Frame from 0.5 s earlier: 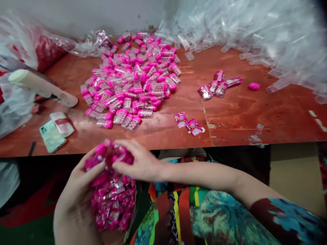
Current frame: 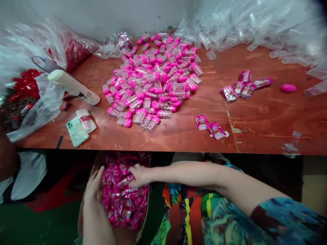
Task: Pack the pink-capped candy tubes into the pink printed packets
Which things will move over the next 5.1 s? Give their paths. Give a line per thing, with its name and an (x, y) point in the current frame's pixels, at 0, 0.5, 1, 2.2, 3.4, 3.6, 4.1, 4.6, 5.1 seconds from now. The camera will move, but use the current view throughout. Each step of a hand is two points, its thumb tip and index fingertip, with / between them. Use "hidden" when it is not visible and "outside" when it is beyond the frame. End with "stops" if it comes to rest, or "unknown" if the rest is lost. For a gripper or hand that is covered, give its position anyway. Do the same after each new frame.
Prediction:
small bunch of pink-wrapped candy tubes: (244, 87) (244, 87) (237, 85) (206, 97) hidden hidden hidden hidden hidden
right hand: (121, 191)/(126, 168) (217, 128)/(208, 123) (263, 82)/(255, 76) (217, 85)/(215, 88) (179, 153)/(172, 151) (195, 104)/(188, 99) (197, 101)/(192, 91) (193, 89)/(192, 86) (221, 92)/(219, 92)

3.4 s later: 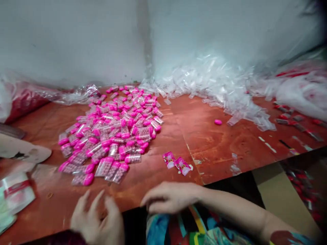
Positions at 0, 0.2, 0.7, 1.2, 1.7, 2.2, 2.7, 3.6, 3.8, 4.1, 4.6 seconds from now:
pink-capped candy tube: hidden hidden hidden hidden (177, 131) (195, 138) stops
candy tube with pink flip cap: hidden hidden hidden hidden (160, 144) (160, 144) (159, 142) (183, 147) (186, 150) (188, 152) (188, 149)
left hand: (120, 188)/(117, 180) (140, 153)/(137, 147) (156, 145)/(155, 137) (150, 148)/(148, 139) (153, 152)/(151, 147) (163, 155)/(163, 151) (159, 150)/(158, 147) (182, 151)/(181, 145) (187, 151)/(186, 149) (191, 152)/(189, 152) (190, 148)/(189, 149)
right hand: (150, 210)/(143, 210) (161, 147)/(154, 143) (165, 141)/(158, 132) (159, 131)/(158, 128) (180, 132)/(179, 131) (184, 145)/(180, 140) (159, 146)/(159, 136) (181, 155)/(179, 136) (179, 166)/(177, 142) (180, 161)/(179, 143) (180, 161)/(180, 142)

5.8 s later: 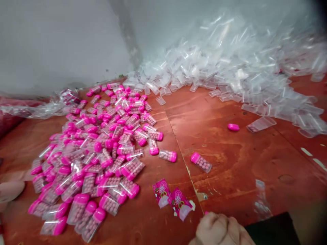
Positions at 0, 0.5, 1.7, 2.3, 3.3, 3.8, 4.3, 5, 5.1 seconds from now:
candy tube with pink flip cap: hidden hidden (218, 219) (215, 219) (223, 237) outside (222, 243) outside outside

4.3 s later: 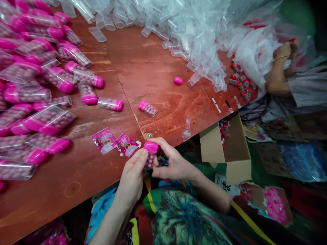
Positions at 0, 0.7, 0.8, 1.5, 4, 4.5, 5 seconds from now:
candy tube with pink flip cap: (150, 154) (152, 155) (151, 157) (151, 163) hidden hidden (154, 140)
left hand: (150, 148)/(156, 159) (151, 157)/(157, 156) stops
right hand: (146, 171)/(145, 141) (156, 149)/(147, 141) (156, 155)/(145, 146) (143, 178)/(143, 150) unknown

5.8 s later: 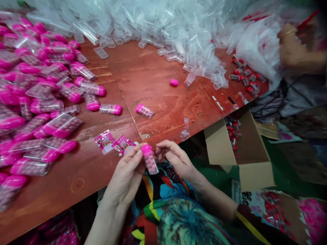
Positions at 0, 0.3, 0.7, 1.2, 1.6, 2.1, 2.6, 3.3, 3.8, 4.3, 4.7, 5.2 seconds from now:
candy tube with pink flip cap: (150, 159) (149, 165) (152, 162) (152, 173) (151, 171) (148, 169) (146, 168) (149, 175) (150, 173) (148, 174) (151, 173) (152, 175)
left hand: (148, 150)/(148, 147) (151, 154)/(154, 156) (154, 164)/(156, 155) (152, 168)/(156, 164) (150, 167)/(154, 164) (148, 172)/(152, 162) (145, 173)/(148, 163) (150, 175)/(150, 171) (153, 171)/(155, 172) (152, 172)/(154, 177) (155, 173)/(157, 178) (155, 171)/(158, 177)
right hand: (163, 158)/(155, 147) (142, 185)/(142, 150) (150, 172)/(145, 149) (151, 178)/(143, 160) (146, 183)/(143, 159) (150, 161)/(146, 159) (159, 159)/(154, 154) (151, 177)/(143, 168) (148, 184)/(146, 158) (150, 182)/(142, 164) (152, 169)/(147, 165) (153, 167)/(149, 164)

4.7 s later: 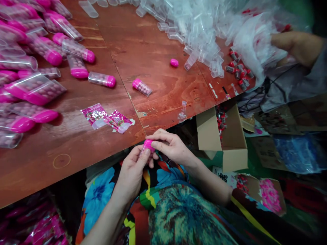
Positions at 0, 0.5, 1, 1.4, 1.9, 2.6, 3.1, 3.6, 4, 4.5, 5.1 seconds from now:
candy tube with pink flip cap: (148, 148) (149, 150) (149, 148) (146, 140) (119, 113) (121, 113) (126, 117) (132, 118) (135, 119) (137, 122) (138, 121)
left hand: (153, 147)/(154, 154) (154, 145)/(155, 153) (152, 146)/(154, 154) (150, 140)/(151, 140) (128, 108)/(131, 109) (127, 113)/(126, 104) (129, 121)/(128, 110) (132, 122)/(133, 112) (135, 123)/(138, 113) (139, 123)/(141, 116) (143, 123)/(146, 120)
right hand: (150, 144)/(144, 141) (151, 142)/(145, 141) (152, 146)/(145, 143) (154, 128)/(151, 126) (117, 97)/(121, 95) (125, 92)/(119, 89) (135, 98)/(123, 86) (140, 107)/(131, 101) (146, 110)/(136, 105) (150, 116)/(137, 106) (144, 111)/(137, 114)

